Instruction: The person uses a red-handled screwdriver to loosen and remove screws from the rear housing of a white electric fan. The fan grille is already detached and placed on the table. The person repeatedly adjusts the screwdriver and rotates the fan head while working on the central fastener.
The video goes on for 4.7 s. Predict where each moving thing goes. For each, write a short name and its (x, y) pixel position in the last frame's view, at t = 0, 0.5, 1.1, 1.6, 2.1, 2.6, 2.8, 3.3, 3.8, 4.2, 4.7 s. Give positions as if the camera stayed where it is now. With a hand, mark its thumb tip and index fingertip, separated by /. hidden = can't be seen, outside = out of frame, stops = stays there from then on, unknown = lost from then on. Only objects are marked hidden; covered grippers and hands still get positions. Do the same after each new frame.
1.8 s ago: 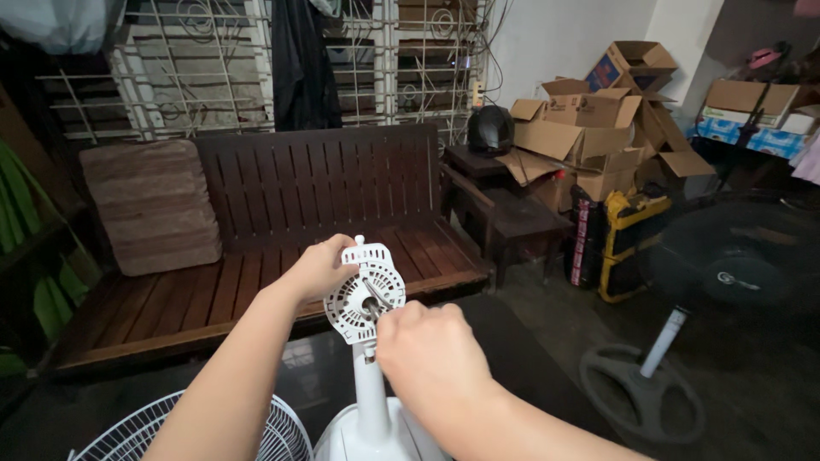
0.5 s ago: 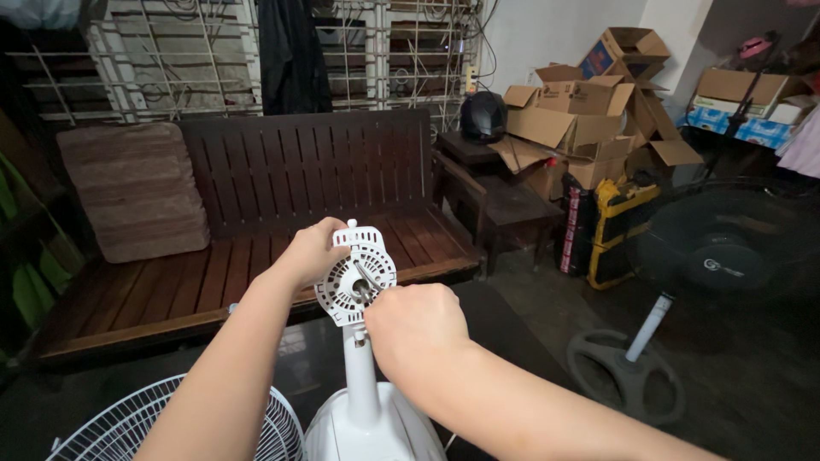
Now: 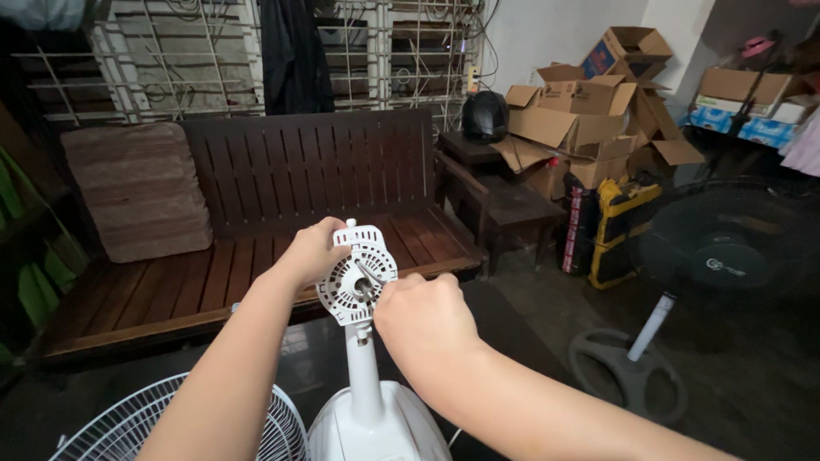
red-handled screwdriver: (374, 280) (371, 280) (371, 281) (370, 281) (379, 302) (389, 331) (389, 345) (398, 353) outside outside outside
white electric fan body: (360, 343) (358, 343) (359, 344) (359, 345) (360, 349) (363, 365) (362, 369) (366, 371) (354, 373) stops
left hand: (348, 251)/(342, 231) (349, 252)/(344, 233) (348, 252)/(343, 232) (349, 252)/(345, 232) (349, 259)/(345, 236) (354, 275)/(349, 247) (354, 278)/(349, 250) (357, 280)/(353, 251) (272, 337)/(266, 303) outside outside
right hand: (413, 324)/(414, 318) (398, 328)/(401, 328) (397, 335)/(399, 336) (400, 325)/(404, 328) (409, 355)/(410, 353) (417, 388)/(419, 381) (408, 396)/(418, 390) (419, 405)/(423, 392) outside outside outside

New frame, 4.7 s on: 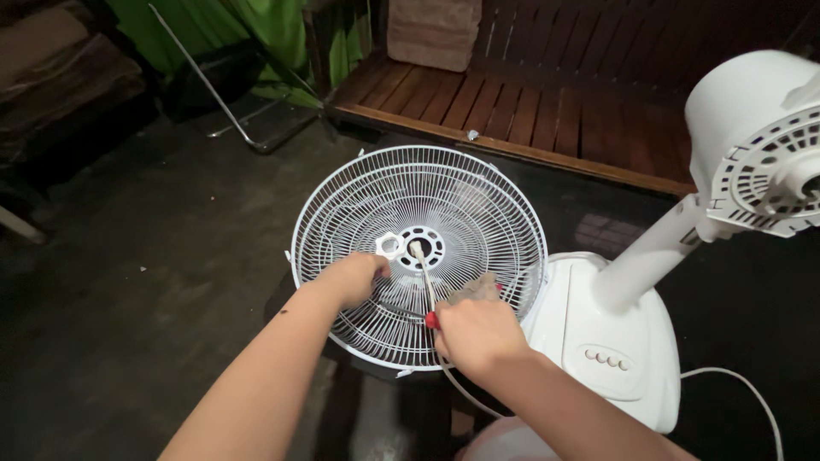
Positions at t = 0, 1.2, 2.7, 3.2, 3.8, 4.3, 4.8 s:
red-handled screwdriver: (432, 320) (549, 302) outside outside outside outside outside
white electric fan body: (660, 250) (660, 250) (673, 200) (667, 196) stops
left hand: (364, 284)/(383, 275) (418, 247)/(435, 232) (783, 54)/outside (778, 47)/(799, 18) (777, 45)/(798, 15) (780, 46)/(799, 14) (774, 47)/(800, 6)
right hand: (444, 330)/(451, 325) (561, 320)/(578, 319) outside outside outside outside outside

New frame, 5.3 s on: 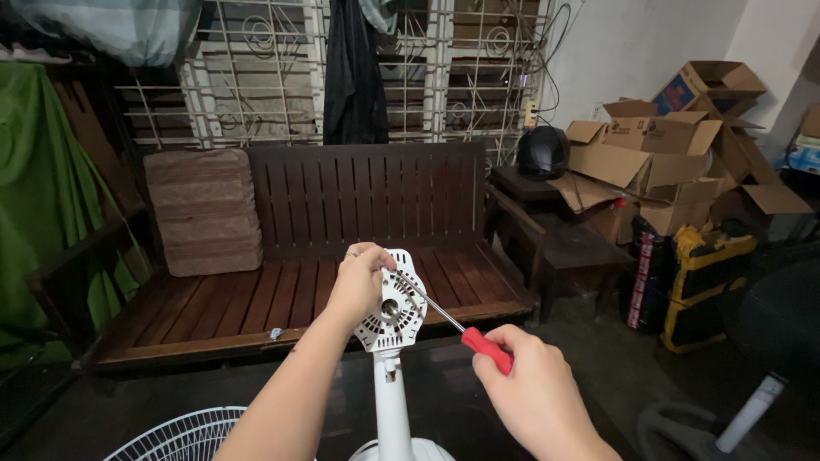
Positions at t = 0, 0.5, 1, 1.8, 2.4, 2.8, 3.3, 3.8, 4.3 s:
red-handled screwdriver: (470, 337) (471, 335) (470, 337) (467, 341) (479, 354) (478, 376) (458, 381) (449, 380) (444, 378)
left hand: (378, 275)/(391, 267) (397, 283)/(394, 273) (393, 272)/(393, 269) (394, 274)/(395, 273) (392, 279)/(396, 270) (389, 280)/(381, 247) (391, 282)/(383, 249) stops
right hand: (476, 355)/(485, 350) (475, 351)/(481, 354) (475, 353)/(480, 356) (473, 352)/(474, 368) (490, 368)/(496, 378) (489, 396)/(507, 405) (471, 401)/(488, 405) (460, 398)/(478, 401) (468, 411)/(470, 394)

